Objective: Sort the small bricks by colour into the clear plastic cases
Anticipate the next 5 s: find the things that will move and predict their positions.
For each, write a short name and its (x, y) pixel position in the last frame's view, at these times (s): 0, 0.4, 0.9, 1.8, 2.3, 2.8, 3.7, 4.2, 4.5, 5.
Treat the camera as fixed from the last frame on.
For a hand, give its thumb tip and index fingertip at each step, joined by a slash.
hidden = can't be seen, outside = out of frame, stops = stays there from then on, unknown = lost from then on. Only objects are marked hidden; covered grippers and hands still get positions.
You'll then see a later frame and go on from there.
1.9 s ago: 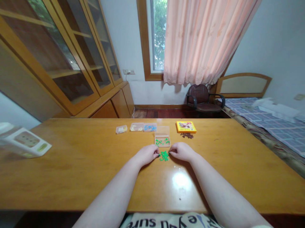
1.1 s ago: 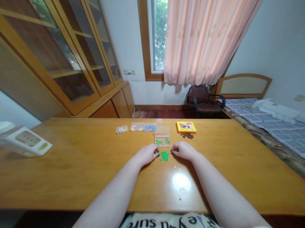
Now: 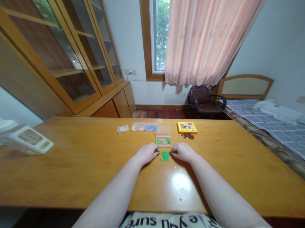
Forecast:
small green brick: (170, 153) (169, 147) (169, 150) (171, 144) hidden hidden hidden hidden hidden hidden
small green brick: hidden hidden (158, 154) (156, 150) (156, 150) (157, 141) hidden hidden hidden hidden
small green brick: hidden hidden hidden hidden (165, 151) (168, 150) (170, 142) hidden hidden hidden
left hand: (158, 154)/(157, 153) (158, 154)/(157, 153) (158, 155)/(157, 154) (156, 151)/(155, 153) (156, 151)/(155, 153) (156, 142)/(158, 140) (157, 153)/(158, 153) (156, 152)/(156, 153) (158, 146)/(158, 147) (160, 152)/(163, 152)
right hand: (172, 153)/(170, 155) (170, 149)/(171, 150) (172, 152)/(169, 151) (171, 145)/(170, 145) (168, 153)/(164, 153) (169, 152)/(167, 152) (171, 144)/(169, 142) (167, 153)/(165, 153) (168, 152)/(167, 153) (168, 150)/(168, 151)

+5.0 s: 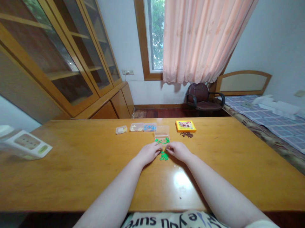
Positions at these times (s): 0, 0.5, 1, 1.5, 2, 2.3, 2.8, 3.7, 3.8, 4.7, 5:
small green brick: hidden hidden hidden hidden hidden hidden hidden (160, 158) (160, 157) (159, 156) (158, 143)
left hand: (159, 152)/(162, 151) (159, 152)/(160, 152) (156, 142)/(158, 139) (161, 154)/(163, 154) (160, 153)/(161, 153) (159, 152)/(161, 151) (160, 152)/(160, 153) (159, 159)/(160, 158) (159, 159)/(159, 158) (158, 157)/(158, 158) (157, 146)/(158, 146)
right hand: (167, 150)/(167, 151) (167, 150)/(164, 149) (166, 154)/(164, 154) (167, 151)/(167, 152) (168, 150)/(166, 151) (166, 152)/(164, 152) (166, 157)/(161, 157) (167, 153)/(165, 155) (167, 153)/(167, 155) (167, 157)/(164, 157) (166, 162)/(164, 160)

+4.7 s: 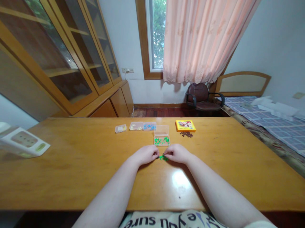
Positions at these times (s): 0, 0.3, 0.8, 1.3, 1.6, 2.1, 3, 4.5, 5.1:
small green brick: (159, 155) (158, 143) hidden hidden hidden hidden hidden hidden hidden
small green brick: hidden hidden hidden (163, 155) (164, 155) (163, 154) (167, 145) hidden hidden
left hand: (157, 156)/(158, 157) (157, 145)/(158, 145) (158, 157)/(159, 157) (159, 156)/(160, 157) (158, 154)/(159, 156) (160, 150)/(161, 149) (159, 158)/(160, 159) (159, 154)/(160, 155) (159, 154)/(160, 155)
right hand: (166, 156)/(164, 157) (166, 161)/(163, 160) (166, 160)/(163, 160) (166, 157)/(164, 158) (166, 157)/(165, 156) (166, 157)/(165, 156) (167, 146)/(166, 147) (168, 150)/(167, 150) (167, 147)/(166, 147)

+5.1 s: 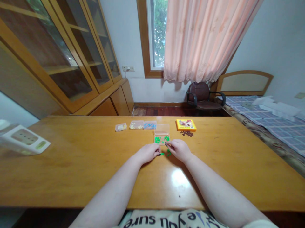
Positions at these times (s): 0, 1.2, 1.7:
left hand: (159, 153)/(159, 154) (160, 153)/(163, 149) (160, 153)/(158, 150)
right hand: (167, 146)/(166, 146) (171, 144)/(169, 142) (173, 151)/(171, 151)

